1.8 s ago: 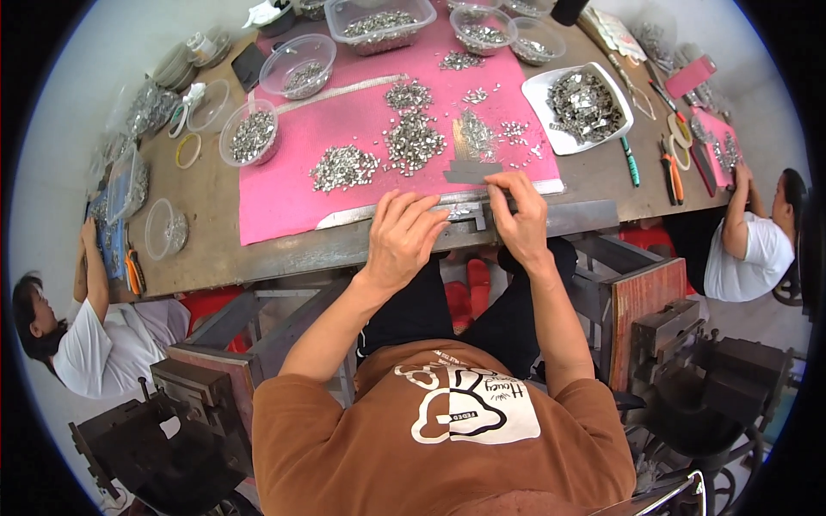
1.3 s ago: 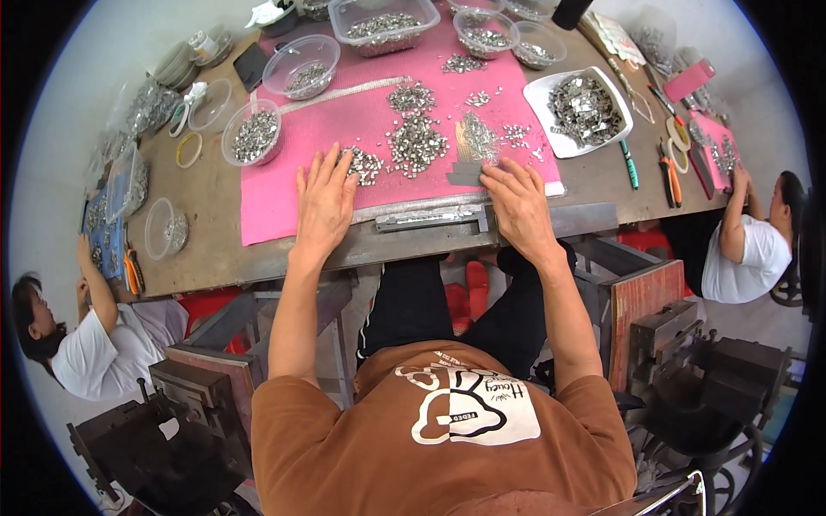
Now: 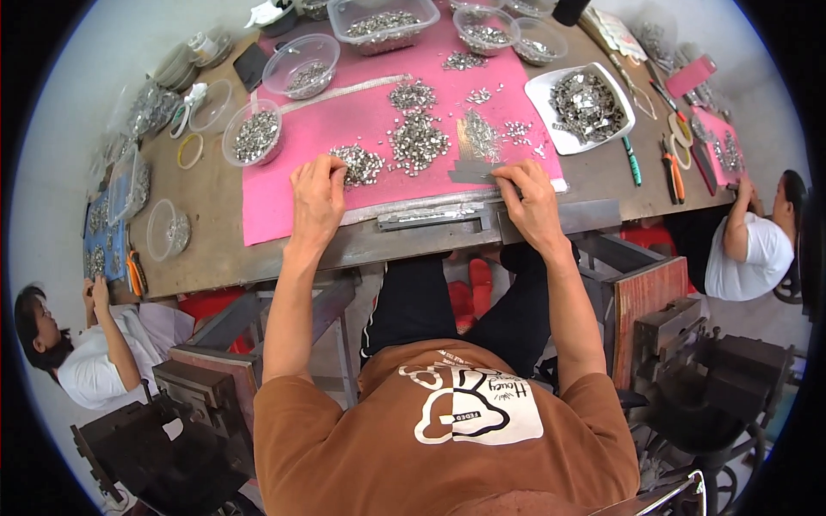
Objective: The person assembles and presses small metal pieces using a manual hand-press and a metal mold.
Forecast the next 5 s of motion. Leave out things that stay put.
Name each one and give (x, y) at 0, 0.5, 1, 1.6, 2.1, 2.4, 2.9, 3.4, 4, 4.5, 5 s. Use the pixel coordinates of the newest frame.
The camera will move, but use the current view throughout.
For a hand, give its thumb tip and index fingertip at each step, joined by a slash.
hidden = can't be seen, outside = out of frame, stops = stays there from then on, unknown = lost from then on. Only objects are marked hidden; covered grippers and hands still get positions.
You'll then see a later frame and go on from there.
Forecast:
left hand: (343, 172)/(341, 169) (354, 180)/(356, 170) (350, 177)/(348, 170) (388, 197)/(389, 194) (387, 196)/(387, 192) (391, 198)/(391, 194) (432, 214)/(432, 210) (437, 219)/(436, 213) (437, 222)/(438, 205) (457, 222)/(460, 210) (460, 217)/(459, 208)
right hand: (502, 179)/(500, 173) (495, 167)/(500, 164) (506, 170)/(506, 164) (490, 164)/(490, 159) (476, 199)/(480, 196) (471, 210)/(474, 207) (470, 213)/(469, 210) (466, 220)/(467, 212) (469, 216)/(470, 210) (508, 160)/(511, 157) (500, 169)/(506, 167)

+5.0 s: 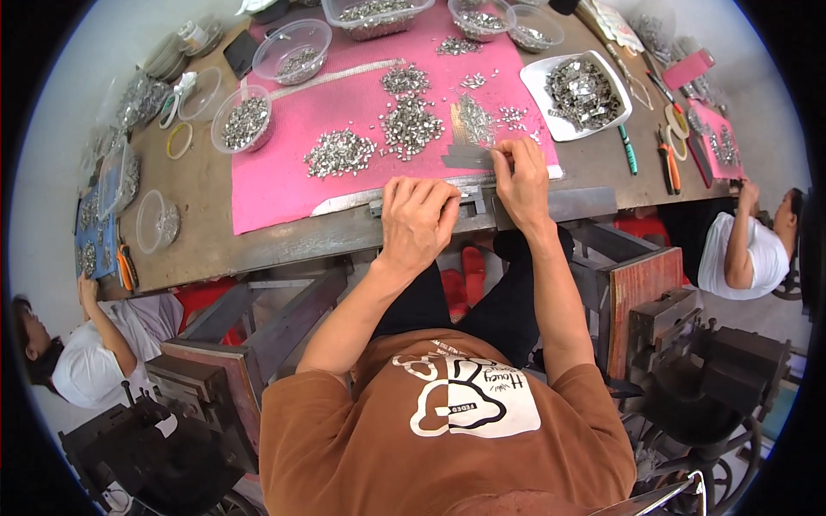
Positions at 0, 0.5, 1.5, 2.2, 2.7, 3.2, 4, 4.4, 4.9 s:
left hand: (454, 203)/(453, 193) (417, 204)/(412, 179) (310, 149)/(310, 141) (308, 160)/(307, 150) (318, 160)/(316, 153) (357, 172)/(357, 166) (409, 197)/(408, 191) (421, 202)/(420, 195) (425, 207)/(424, 194)
right hand: (496, 155)/(501, 153) (462, 194)/(467, 192) (407, 148)/(404, 145) (330, 154)/(327, 151) (369, 149)/(369, 145) (444, 196)/(445, 190) (445, 203)/(438, 193) (463, 189)/(457, 179) (450, 172)/(441, 163)

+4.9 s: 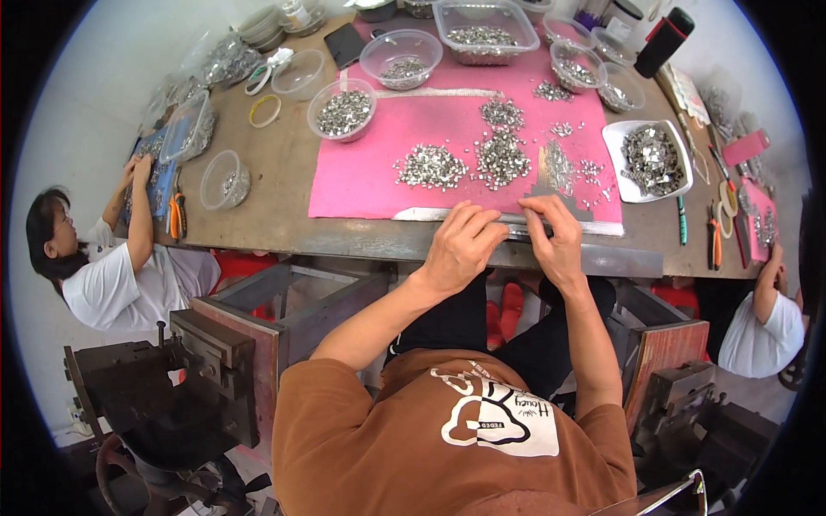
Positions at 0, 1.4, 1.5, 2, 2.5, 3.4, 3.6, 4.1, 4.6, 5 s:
left hand: (499, 236)/(502, 224) (440, 153)/(441, 145) (440, 152)/(439, 145) (446, 189)/(446, 184) (462, 199)/(463, 194) (472, 228)/(472, 219) (472, 230)/(473, 221) (466, 232)/(467, 219) (403, 181)/(397, 173) (398, 173)/(393, 172)
right hand: (528, 209)/(523, 199) (453, 154)/(456, 151) (453, 153)/(457, 151) (500, 185)/(500, 180) (505, 204)/(504, 196) (490, 228)/(492, 223) (490, 227)/(491, 222) (490, 228)/(491, 222) (475, 195)/(470, 188) (416, 159)/(419, 152)

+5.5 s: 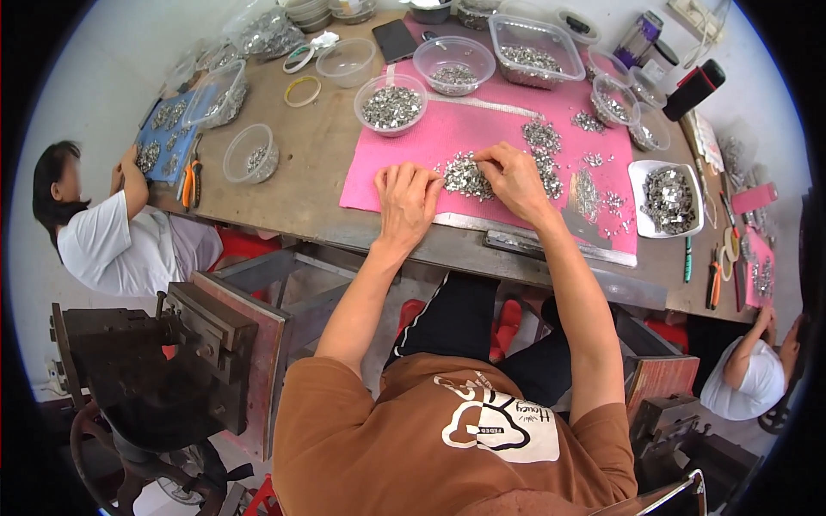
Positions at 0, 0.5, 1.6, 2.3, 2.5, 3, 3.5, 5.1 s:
left hand: (439, 183)/(434, 178) (439, 186)/(435, 179) (438, 185)/(434, 180) (434, 187)/(432, 182) (433, 188)/(432, 184) (447, 199)/(447, 194) (454, 210)/(458, 205) (449, 193)/(427, 156)
right hand: (482, 165)/(478, 158) (472, 180)/(470, 171) (493, 192)/(488, 183) (493, 201)/(483, 192) (504, 198)/(495, 188) (561, 220)/(557, 210) (580, 232)/(579, 221) (494, 191)/(489, 166)

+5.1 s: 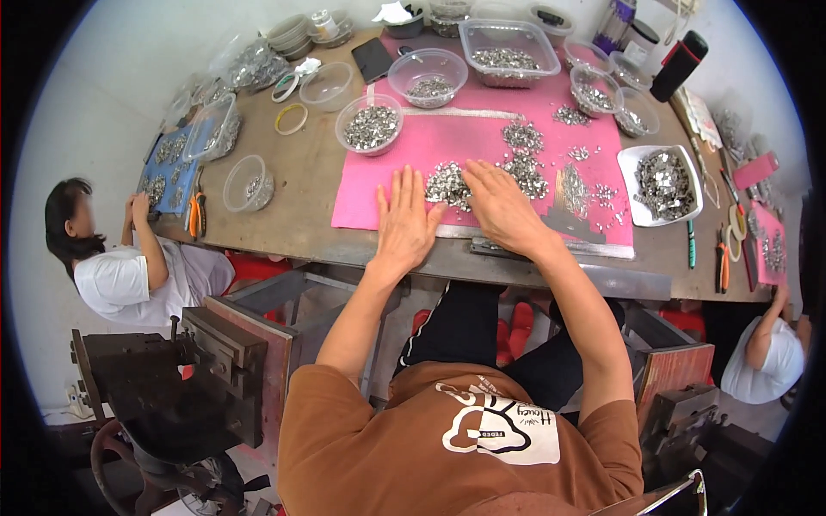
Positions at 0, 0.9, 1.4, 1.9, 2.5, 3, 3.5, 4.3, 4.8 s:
clear round plastic bowl: (427, 77) (427, 77) (427, 77) (427, 77) (440, 88) (441, 99) (446, 96) (443, 94) (442, 89)
left hand: (437, 205)/(412, 170) (462, 215)/(450, 172) (457, 212)/(440, 167) (454, 124)/(449, 96) (409, 79)/(399, 76) (417, 79)/(422, 66) stops
right hand: (479, 199)/(472, 174) (476, 208)/(464, 177) (476, 204)/(464, 176) (504, 194)/(495, 175) (600, 236)/(596, 225) (597, 233)/(594, 223) unknown

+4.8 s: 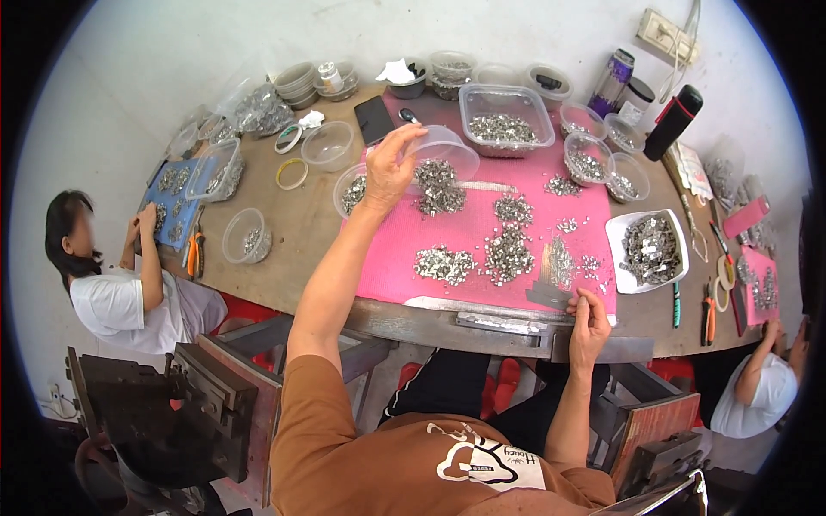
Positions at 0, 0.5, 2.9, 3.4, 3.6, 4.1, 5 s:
clear round plastic bowl: (439, 159) (439, 156) (433, 147) (332, 175) (269, 281) (235, 314) (361, 156)
left hand: (413, 149)/(422, 130) (413, 146)/(420, 128) (404, 140)/(404, 121) (299, 169)/(294, 155) (244, 287)/(234, 264) (249, 323)/(246, 299) (329, 151)/(328, 134)

